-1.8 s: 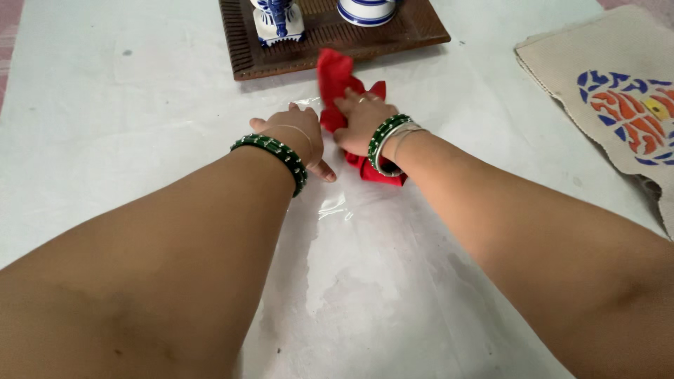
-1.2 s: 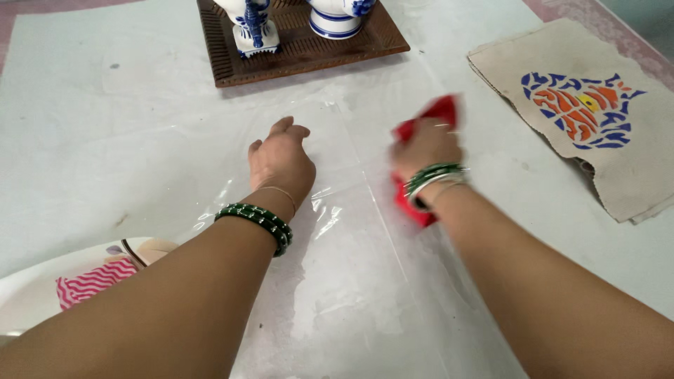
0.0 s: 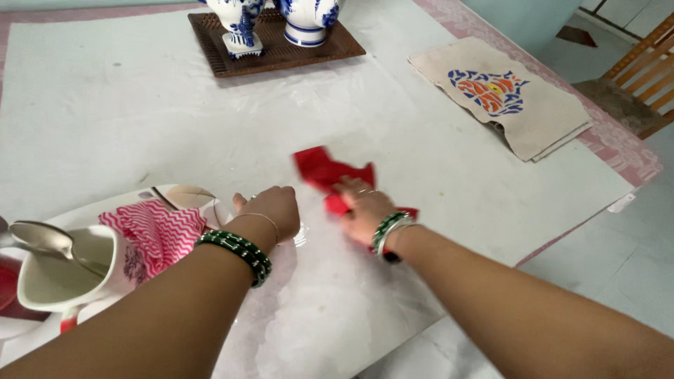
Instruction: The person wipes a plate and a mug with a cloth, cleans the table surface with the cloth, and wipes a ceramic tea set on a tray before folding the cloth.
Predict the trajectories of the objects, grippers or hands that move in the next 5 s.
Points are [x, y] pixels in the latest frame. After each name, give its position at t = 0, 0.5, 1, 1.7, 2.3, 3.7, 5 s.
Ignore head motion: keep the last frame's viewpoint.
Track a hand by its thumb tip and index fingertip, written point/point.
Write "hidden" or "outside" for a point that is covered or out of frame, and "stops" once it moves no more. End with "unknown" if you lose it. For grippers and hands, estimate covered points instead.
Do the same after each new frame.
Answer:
red cloth: [339, 181] [504, 192] [427, 234] [432, 206] [623, 145] outside [476, 88]
left hand: [284, 216]/[288, 205] [284, 206]/[291, 189] [280, 206]/[277, 150] [371, 168]/[379, 132] [545, 124]/[517, 135] outside/[645, 192] [441, 106]/[428, 116]
right hand: [342, 215]/[339, 187] [503, 205]/[504, 190] [428, 280]/[431, 236] [430, 248]/[401, 217] [632, 137]/[641, 132] outside [500, 63]/[497, 52]

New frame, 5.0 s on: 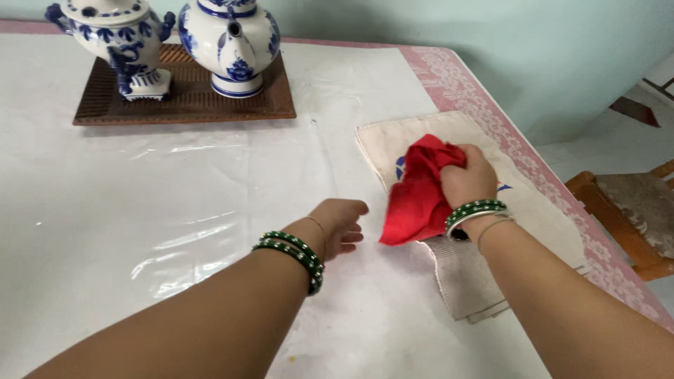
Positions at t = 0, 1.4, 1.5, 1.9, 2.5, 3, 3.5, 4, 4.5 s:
red cloth: [421, 189] outside outside outside outside outside outside outside [649, 293]
stack of beige fish-print placemats: [474, 211] [596, 255] [650, 268] outside outside outside outside outside outside
left hand: [365, 207]/[359, 212] [647, 262]/[600, 220] outside outside outside outside/[672, 310] outside/[667, 294] outside outside
right hand: [453, 165]/[454, 149] outside outside outside outside outside outside outside [662, 271]/[636, 268]

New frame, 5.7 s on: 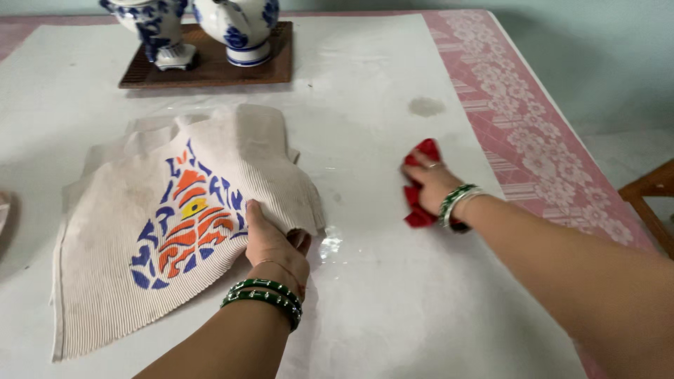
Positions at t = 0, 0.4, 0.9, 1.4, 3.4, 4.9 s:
red cloth: [420, 181] [581, 224] [593, 264] [469, 219] [526, 106] [666, 181]
stack of beige fish-print placemats: [184, 221] outside stops
left hand: [249, 204]/[267, 225] [310, 181]/[340, 200] [385, 207]/[363, 156] [290, 220]/[309, 166] [341, 199]/[315, 141] [647, 139]/[618, 151]
right hand: [423, 191]/[406, 167] [613, 207]/[623, 175] [595, 289]/[583, 242] [472, 238]/[458, 201] [498, 108]/[502, 99] outside

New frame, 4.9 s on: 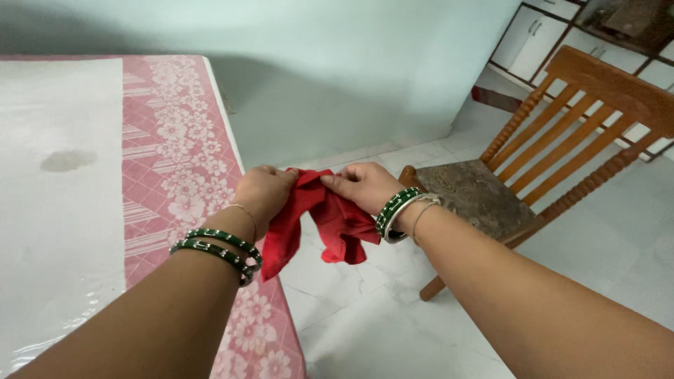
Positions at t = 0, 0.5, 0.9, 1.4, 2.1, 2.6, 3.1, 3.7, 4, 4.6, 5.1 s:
red cloth: [316, 211] [315, 138] [259, 117] [97, 2] outside outside outside outside outside outside outside
left hand: [295, 172]/[288, 184] [301, 117]/[284, 117] [207, 76]/[228, 86] outside outside outside outside outside outside outside outside
right hand: [325, 177]/[329, 191] [339, 91]/[343, 101] [245, 49]/[249, 46] [139, 7]/[126, 5] outside outside outside outside outside outside outside

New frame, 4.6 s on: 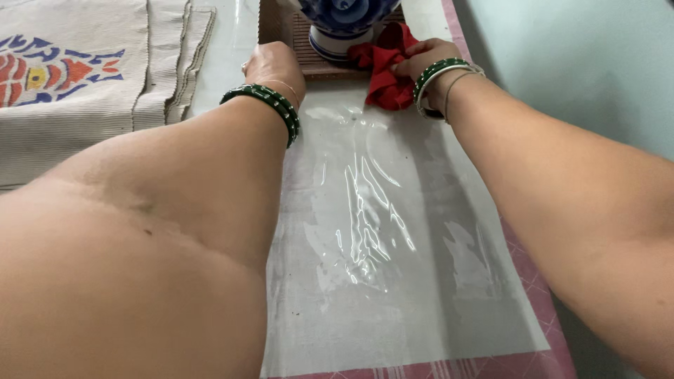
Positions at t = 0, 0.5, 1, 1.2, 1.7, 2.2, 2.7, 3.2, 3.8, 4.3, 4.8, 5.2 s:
red cloth: [388, 63] [394, 39] [383, 69] [387, 92] [383, 185] [467, 161] [357, 142] [451, 30] [361, 2] outside [420, 34] [448, 93]
brown rectangular tray: [335, 44] [332, 27] [318, 55] [323, 76] [306, 163] [309, 92] stops
blue and white ceramic teapot: [345, 19] [345, 19] [326, 9] [329, 21] [323, 114] [289, 120] stops
blue and white ceramic samovar-shaped urn: hidden hidden hidden hidden outside [274, 12] stops
left hand: [287, 89]/[277, 77] [261, 45]/[251, 52] [247, 95]/[241, 102] [243, 128]/[236, 134] [231, 219]/[227, 223] [301, 252]/[285, 239] [411, 141]/[403, 113] [405, 148]/[377, 96] [403, 172]/[375, 115] [404, 169]/[367, 113] [403, 170]/[367, 109] [403, 161]/[386, 133]
right hand: [392, 69]/[403, 53] [410, 37]/[415, 41] [396, 55]/[399, 55] [397, 84]/[398, 79] [395, 183]/[405, 169] [490, 169]/[508, 128] [398, 170]/[386, 149] [431, 29]/[440, 10] outside [406, 4]/[404, 5] [402, 65]/[396, 54] [438, 131]/[425, 115]

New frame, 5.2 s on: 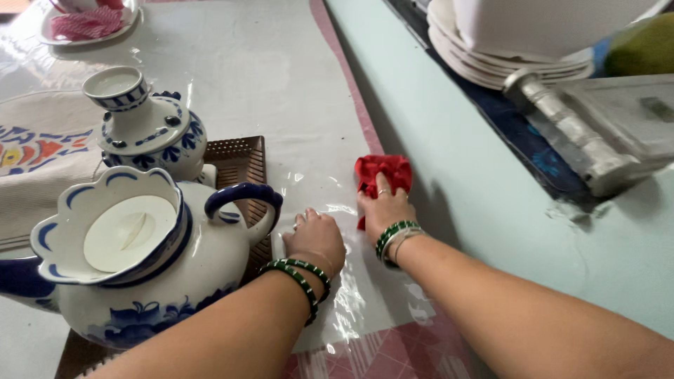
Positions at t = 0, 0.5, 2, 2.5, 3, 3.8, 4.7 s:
red cloth: [381, 177] [407, 320] outside outside outside outside [334, 285]
blue and white ceramic teapot: [147, 263] [147, 263] [226, 280] [201, 325] [158, 365] [174, 361] [204, 267]
left hand: [336, 250]/[321, 220] [362, 357]/[357, 354] outside outside outside outside [192, 268]/[116, 180]
right hand: [374, 215]/[363, 197] outside/[389, 343] outside/[285, 359] outside outside outside [323, 281]/[339, 251]

